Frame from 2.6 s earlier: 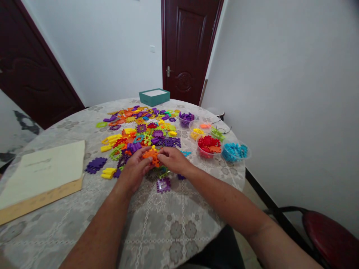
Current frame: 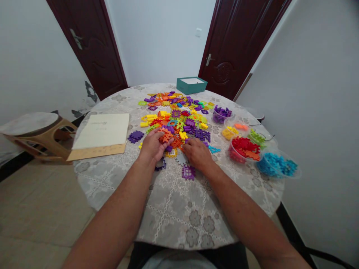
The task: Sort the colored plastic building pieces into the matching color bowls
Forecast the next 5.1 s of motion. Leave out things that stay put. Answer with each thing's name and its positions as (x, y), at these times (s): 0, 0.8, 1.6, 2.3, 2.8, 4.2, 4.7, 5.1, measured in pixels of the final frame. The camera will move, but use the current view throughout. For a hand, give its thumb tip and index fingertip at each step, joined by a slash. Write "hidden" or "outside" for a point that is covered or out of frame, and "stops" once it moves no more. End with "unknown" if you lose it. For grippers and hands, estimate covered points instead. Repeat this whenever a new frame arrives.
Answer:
stack of orange square pieces: (166, 136) (163, 136) (170, 137) (172, 138) (180, 143) (166, 135) (172, 137) (173, 136)
orange square piece: hidden (190, 150) (189, 147) (195, 139) (184, 143) hidden hidden hidden
small lime green piece: hidden hidden hidden hidden hidden (186, 146) (185, 146) (192, 141)
left hand: (165, 134)/(162, 128) (160, 131)/(159, 127) (169, 141)/(167, 127) (168, 141)/(168, 126) (182, 147)/(182, 134) (166, 136)/(160, 123) (171, 138)/(169, 126) (171, 140)/(168, 130)
right hand: (184, 150)/(184, 152) (188, 153)/(192, 148) (190, 149)/(190, 148) (202, 135)/(200, 140) (189, 144)/(185, 141) (189, 151)/(190, 147) (185, 151)/(189, 147) (190, 146)/(190, 137)

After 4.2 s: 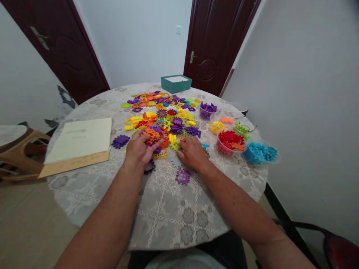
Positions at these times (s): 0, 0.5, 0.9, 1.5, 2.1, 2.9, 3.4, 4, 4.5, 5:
stack of orange square pieces: (152, 137) (159, 138) (160, 137) (165, 136) (170, 136) (169, 140) (179, 145) (184, 147) stops
small lime green piece: (175, 146) (174, 146) (179, 140) (247, 114) hidden hidden hidden hidden hidden hidden
left hand: (152, 137)/(145, 125) (158, 139)/(154, 128) (158, 141)/(154, 131) (165, 140)/(163, 130) (170, 140)/(169, 132) (170, 144)/(170, 135) (175, 146)/(179, 137) (184, 157)/(186, 142) (183, 155)/(184, 140) (184, 154)/(179, 135)
right hand: (178, 151)/(179, 146) (174, 151)/(178, 146) (178, 145)/(177, 136) (244, 119)/(246, 115) (232, 126)/(229, 123) (171, 143)/(167, 137) (180, 145)/(180, 139) (184, 145)/(183, 143) (184, 146)/(183, 143) (186, 144)/(185, 141)

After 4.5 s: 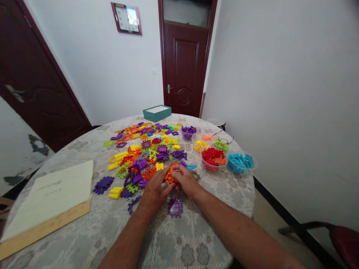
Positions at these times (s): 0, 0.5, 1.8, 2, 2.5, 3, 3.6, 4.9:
stack of orange square pieces: (172, 174) (171, 173) (211, 133) (208, 138) stops
light purple window piece: (176, 208) (176, 208) (176, 208) (176, 208) (175, 213) (178, 181) stops
dark purple arch piece: (135, 205) (135, 205) (135, 205) (135, 205) (135, 205) (137, 205) (154, 195) (156, 199)
left hand: (172, 184)/(171, 168) (173, 182)/(165, 164) (166, 181)/(168, 176) (164, 180)/(166, 175) (141, 174)/(141, 166) (144, 210)/(130, 188) (165, 197)/(154, 178) (157, 176)/(158, 171)
right hand: (172, 174)/(171, 170) (173, 171)/(172, 168) (212, 127)/(211, 124) (213, 124)/(210, 123) (174, 222)/(164, 203) (181, 187)/(178, 173) (179, 184)/(179, 170) unknown

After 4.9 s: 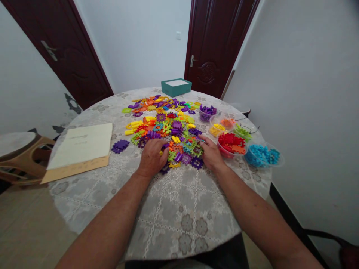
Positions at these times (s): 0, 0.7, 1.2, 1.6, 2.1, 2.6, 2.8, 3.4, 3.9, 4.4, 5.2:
stack of lime green square pieces: hidden (182, 148) (175, 149) (173, 149) (165, 145) (153, 142) (153, 144) (155, 146) (151, 142) stops
dark purple window piece: (197, 162) (197, 162) (197, 162) (197, 162) (197, 162) (197, 162) (197, 162) (197, 162) (197, 162) (185, 160) (183, 158)
gray square piece: hidden hidden (198, 144) (200, 143) (199, 148) (197, 149) (196, 148) (198, 146) (196, 152) hidden hidden
left hand: (168, 149)/(169, 144) (180, 154)/(181, 149) (173, 149)/(171, 149) (172, 150)/(173, 144) (165, 146)/(165, 143) (151, 142)/(153, 136) (151, 140)/(153, 135) (155, 140)/(154, 138) (148, 137)/(147, 137) (147, 138)/(146, 138) (145, 139)/(147, 137)

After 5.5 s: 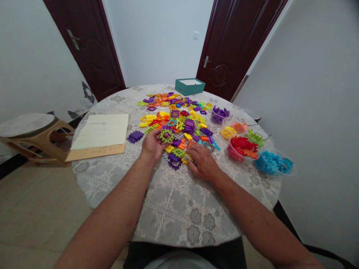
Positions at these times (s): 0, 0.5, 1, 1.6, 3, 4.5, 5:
stack of lime green square pieces: (166, 137) (169, 138) (177, 141) (183, 145) (174, 139) (184, 145) (194, 146)
lime green square piece: (179, 152) (182, 153) (194, 145) (186, 146) hidden hidden hidden
yellow window piece: (186, 159) (186, 159) (186, 159) (186, 159) (197, 145) hidden hidden
left hand: (160, 132)/(162, 130) (167, 136)/(166, 131) (177, 139)/(175, 134) (186, 144)/(184, 137) (177, 139)/(174, 132) (186, 144)/(183, 139) (190, 149)/(189, 142)
right hand: (189, 161)/(185, 152) (186, 159)/(182, 157) (201, 144)/(200, 145) (192, 151)/(192, 153) (202, 145)/(199, 153) (190, 150)/(189, 141) (200, 147)/(198, 147)

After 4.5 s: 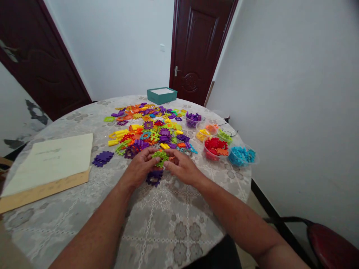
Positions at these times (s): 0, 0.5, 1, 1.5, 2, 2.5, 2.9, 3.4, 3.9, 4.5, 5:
stack of lime green square pieces: (160, 158) (171, 157) (172, 159) (234, 125) (226, 136) stops
dark purple arch piece: (154, 179) (154, 179) (154, 179) (154, 179) (154, 179) (154, 179) (152, 180) (163, 168) (166, 164) (164, 165) (163, 165)
left hand: (161, 158)/(158, 152) (165, 162)/(165, 154) (170, 164)/(167, 157) (142, 148)/(141, 146) (132, 149)/(132, 147) (123, 150)/(123, 146) (119, 152)/(119, 146) (138, 164)/(145, 156) (145, 168)/(148, 157) (138, 165)/(143, 153) (145, 169)/(143, 163)
right hand: (166, 163)/(165, 153) (176, 157)/(175, 157) (174, 159)/(175, 157) (237, 128)/(236, 123) (237, 133)/(237, 130) (188, 160)/(182, 158) (151, 189)/(144, 181) (163, 173)/(156, 163) (170, 159)/(165, 157) stops

